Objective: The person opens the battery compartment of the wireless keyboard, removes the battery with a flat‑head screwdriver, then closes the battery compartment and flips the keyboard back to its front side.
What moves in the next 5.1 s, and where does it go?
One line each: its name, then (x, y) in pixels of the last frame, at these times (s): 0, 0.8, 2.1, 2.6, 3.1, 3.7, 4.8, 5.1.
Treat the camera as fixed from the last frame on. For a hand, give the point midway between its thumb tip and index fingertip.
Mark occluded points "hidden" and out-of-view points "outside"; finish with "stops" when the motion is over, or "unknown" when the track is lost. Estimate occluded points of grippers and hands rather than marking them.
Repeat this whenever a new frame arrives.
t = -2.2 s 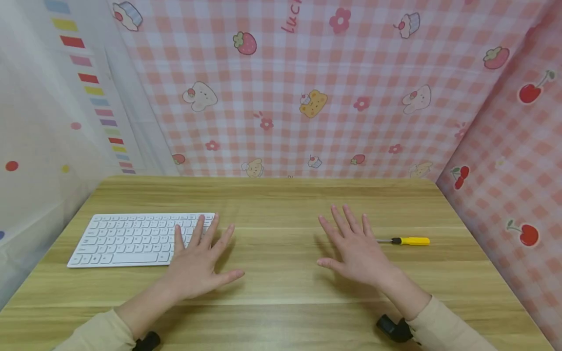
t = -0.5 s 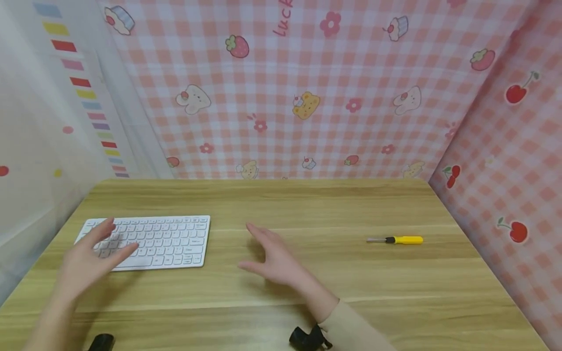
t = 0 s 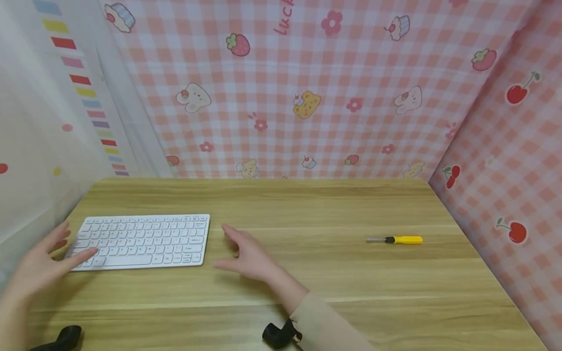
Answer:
white wireless keyboard: (138, 241) (138, 241) (176, 244) (216, 239) (254, 241) (272, 246) stops
left hand: (89, 231) (90, 242) (124, 246) (160, 240) (197, 242) (216, 246) (220, 244) (236, 235)
right hand: (220, 239) (207, 239) (241, 236) (277, 233) (312, 235) (327, 240) stops

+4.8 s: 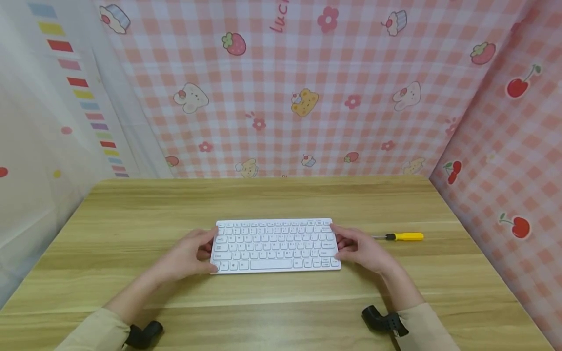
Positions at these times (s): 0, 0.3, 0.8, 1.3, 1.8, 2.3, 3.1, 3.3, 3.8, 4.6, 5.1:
white wireless keyboard: (275, 246) (275, 245) (276, 245) (276, 245) (275, 245) (276, 246) (280, 237) (289, 229) (305, 220) (308, 203) (308, 207)
left hand: (220, 243) (236, 234) (280, 234) (315, 236) (333, 243) (334, 245) (343, 227) (347, 218) (343, 187) (307, 163) (291, 163)
right hand: (329, 237) (329, 237) (330, 237) (335, 233) (350, 220) (353, 218) (354, 210) (350, 211) (331, 222) (326, 223) (326, 229)

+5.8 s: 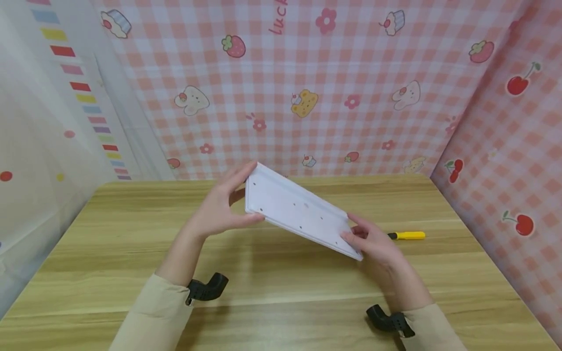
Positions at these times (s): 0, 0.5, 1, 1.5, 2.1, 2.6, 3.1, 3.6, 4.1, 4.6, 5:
white wireless keyboard: (303, 212) (300, 219) (294, 229) (285, 240) (282, 245) stops
white battery cover: hidden hidden (335, 210) (323, 217) (321, 222) (318, 222) stops
left hand: (260, 188) (250, 205) (242, 217) (234, 229) (230, 235) (229, 236) (229, 237) (228, 239) (230, 226) (254, 219) (266, 221)
right hand: (340, 222) (342, 220) (339, 221) (332, 228) (329, 231) (327, 231) (326, 232) (326, 233) (328, 229) (320, 219) (315, 220)

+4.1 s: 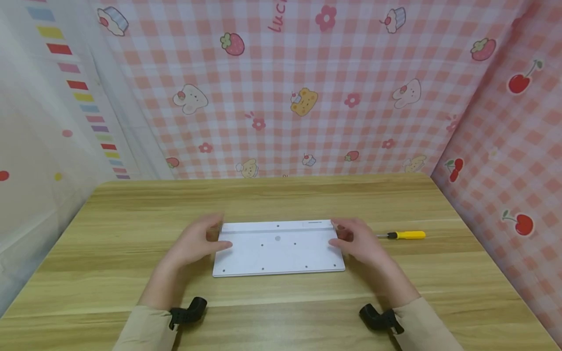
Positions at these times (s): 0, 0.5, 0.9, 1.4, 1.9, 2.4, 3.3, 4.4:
white battery cover: (317, 224) (317, 224) (317, 224) (317, 224) (316, 224) (317, 223) (324, 213) (353, 211)
left hand: (230, 226) (253, 218) (266, 221) (272, 223) stops
right hand: (328, 228) (319, 219) (315, 220) (314, 221) (313, 221) (313, 221) (319, 210) (347, 207)

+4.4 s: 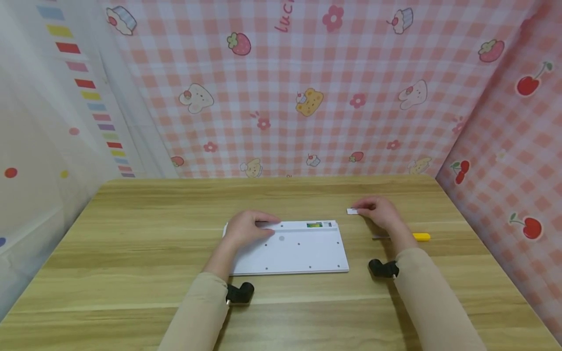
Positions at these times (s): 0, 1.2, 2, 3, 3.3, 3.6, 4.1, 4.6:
yellow-handled screwdriver: (415, 237) (415, 237) (415, 237) (404, 238) (400, 236) (391, 229) (375, 212) (360, 208)
right hand: (351, 207) (377, 206) (396, 230) (404, 235) (402, 234) (394, 227) (381, 212) (365, 206)

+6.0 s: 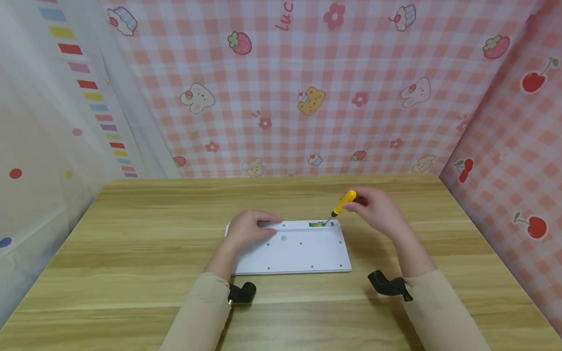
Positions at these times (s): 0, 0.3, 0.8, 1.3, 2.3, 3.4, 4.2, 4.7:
yellow-handled screwdriver: (339, 208) (335, 206) (338, 209) (349, 212) (347, 209) (370, 215) (394, 231) (392, 235)
right hand: (339, 202) (333, 204) (338, 204) (353, 203) (355, 201) (374, 209) (399, 228) (395, 232)

